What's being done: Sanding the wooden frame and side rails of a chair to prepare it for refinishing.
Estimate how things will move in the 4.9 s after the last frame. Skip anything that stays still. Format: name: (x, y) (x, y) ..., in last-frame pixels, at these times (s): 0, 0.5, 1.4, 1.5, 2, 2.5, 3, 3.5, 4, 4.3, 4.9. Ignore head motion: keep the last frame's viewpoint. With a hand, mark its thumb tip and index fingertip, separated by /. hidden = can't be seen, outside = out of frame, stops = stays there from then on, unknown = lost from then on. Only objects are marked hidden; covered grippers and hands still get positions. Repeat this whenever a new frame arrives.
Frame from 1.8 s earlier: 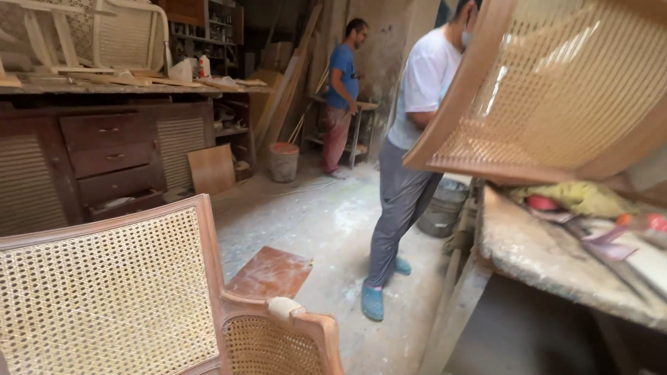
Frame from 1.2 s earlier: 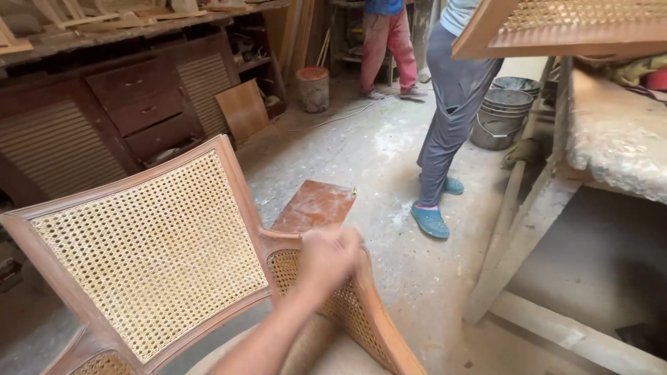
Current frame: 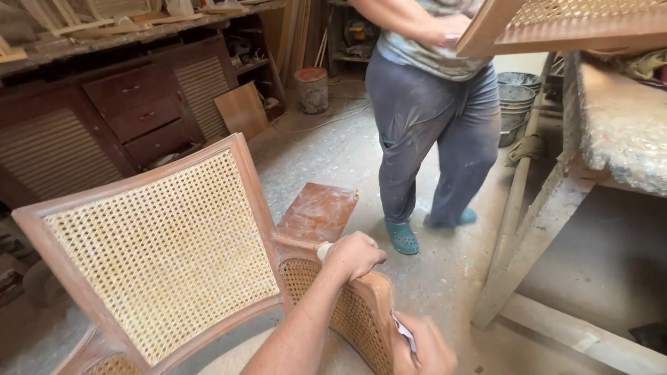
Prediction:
folded piece of sandpaper: (405, 333) (398, 299) (404, 323) (401, 303) (407, 343) (408, 328) (409, 313) (396, 290) (409, 323) (406, 332) (398, 289)
right hand: (394, 320)/(391, 315) (396, 295)/(388, 286) (399, 317)/(389, 309) (393, 298)/(387, 290) (405, 342)/(389, 325) (396, 319)/(393, 316) (403, 304)/(396, 296) (398, 296)/(386, 283) (393, 317)/(397, 319) (393, 323)/(400, 324) (388, 288)/(392, 291)

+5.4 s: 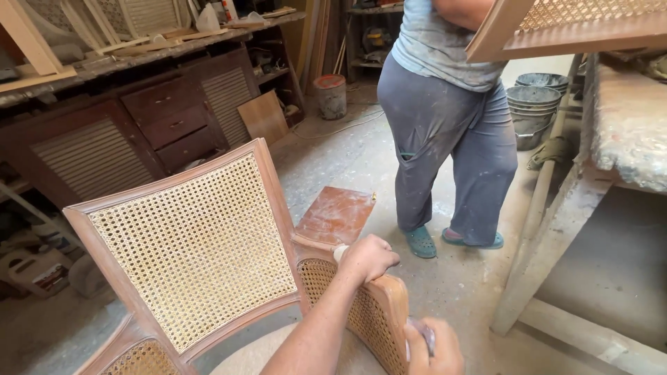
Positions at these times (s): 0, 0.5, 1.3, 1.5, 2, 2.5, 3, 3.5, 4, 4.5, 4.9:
folded piece of sandpaper: (423, 332) (409, 292) (412, 311) (403, 278) (408, 295) (411, 318) (411, 300) (437, 336) outside (422, 333) (428, 344)
right hand: (409, 328)/(414, 329) (395, 289)/(400, 292) (395, 306)/(406, 311) (389, 276)/(399, 282) (394, 292)/(401, 296) (398, 312)/(402, 313) (393, 290)/(396, 291) (424, 337)/(428, 329) (431, 363)/outside (408, 323)/(410, 325) (413, 336)/(415, 340)

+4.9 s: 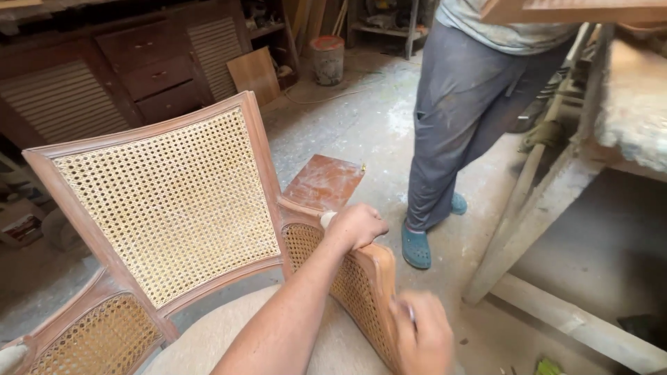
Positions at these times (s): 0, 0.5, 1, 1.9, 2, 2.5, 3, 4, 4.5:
folded piece of sandpaper: (410, 311) (418, 317) outside (413, 351) outside (404, 330) (399, 312) (402, 276) (399, 289)
left hand: (384, 228)/(372, 238) (381, 231)/(368, 238) (381, 231)/(369, 237) (373, 228)/(360, 217) (377, 225)/(362, 223) (381, 228)/(367, 229) stops
right hand: (395, 303)/(397, 307) (401, 317)/(407, 315) outside (403, 352)/(410, 353) outside (400, 333)/(402, 330) (389, 302)/(394, 304) (392, 268)/(395, 266) (389, 278)/(394, 279)

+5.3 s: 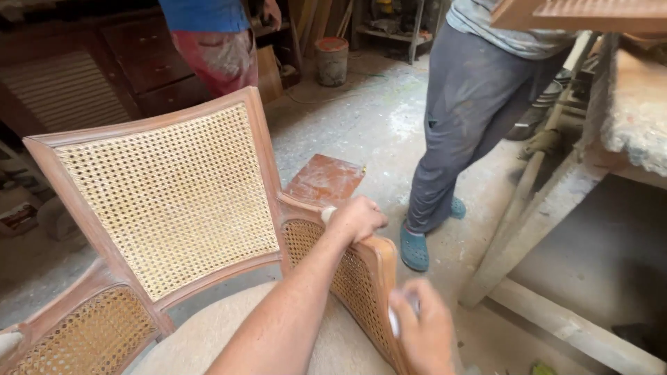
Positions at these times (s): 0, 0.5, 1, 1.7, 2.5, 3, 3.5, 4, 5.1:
folded piece of sandpaper: (407, 306) outside outside outside outside (414, 363) (395, 319) (397, 305) outside
left hand: (385, 224)/(376, 231) (383, 226)/(372, 230) (380, 223)/(368, 220) (380, 222)/(371, 223) (382, 224)/(368, 226) (380, 226)/(367, 226) (378, 225)/(365, 224) (377, 224)/(366, 221) (380, 223)/(371, 225)
right hand: (394, 296)/(401, 302) outside outside outside outside (403, 363)/(412, 367) (385, 320)/(394, 320) (382, 303)/(394, 310) outside

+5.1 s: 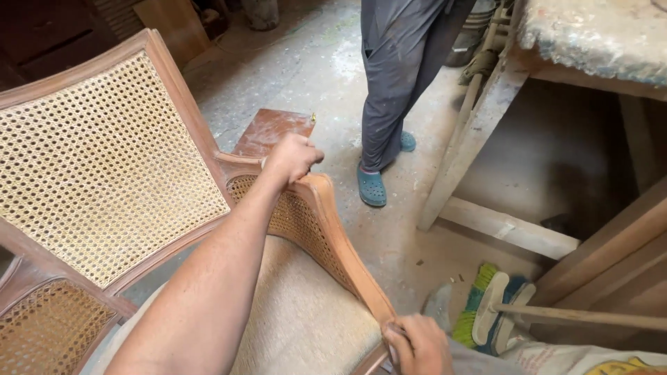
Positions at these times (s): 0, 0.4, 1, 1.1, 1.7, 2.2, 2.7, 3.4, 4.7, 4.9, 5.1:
folded piece of sandpaper: (393, 329) (390, 323) (410, 320) (409, 320) (383, 335) (386, 325) (542, 366) hidden (391, 334) (388, 320) (398, 331)
left hand: (319, 160)/(310, 163) (314, 159)/(302, 159) (315, 158)/(303, 158) (313, 158)/(300, 156) (313, 156)/(299, 157) (311, 154)/(297, 151) (302, 128)/(302, 146) (386, 324)/(357, 312) (374, 329)/(359, 314) stops
right hand: (390, 324)/(389, 336) (384, 321)/(387, 320) (398, 315)/(401, 318) (395, 317)/(396, 318) (371, 325)/(373, 327) (374, 321)/(376, 318) (558, 346)/(551, 343) outside (391, 337)/(389, 337) (390, 322)/(386, 323) (397, 331)/(393, 331)

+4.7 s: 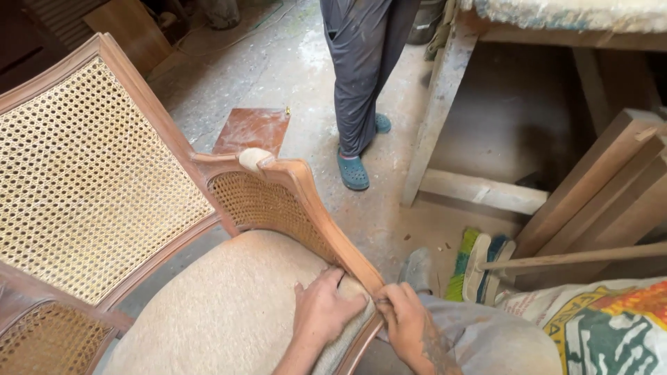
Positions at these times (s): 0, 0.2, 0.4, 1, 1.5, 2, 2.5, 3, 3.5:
folded piece of sandpaper: (381, 300) (376, 287) (387, 295) (384, 306) (380, 295) (377, 295) (364, 272) (379, 287) (379, 317)
left hand: (363, 296)/(349, 286) (365, 294)/(351, 285) (364, 296)/(350, 286) (363, 296)/(349, 291) (363, 297)/(348, 286) (360, 297)/(347, 288) (345, 277)/(342, 277) (342, 265)/(333, 270) (339, 263)/(336, 277)
right hand: (381, 303)/(380, 303) (379, 289)/(375, 290) (386, 296)/(382, 296) (385, 308)/(379, 305) (377, 294)/(373, 291) (376, 295)/(372, 291) (357, 270)/(355, 269) (372, 289)/(368, 287) (380, 304)/(379, 302)

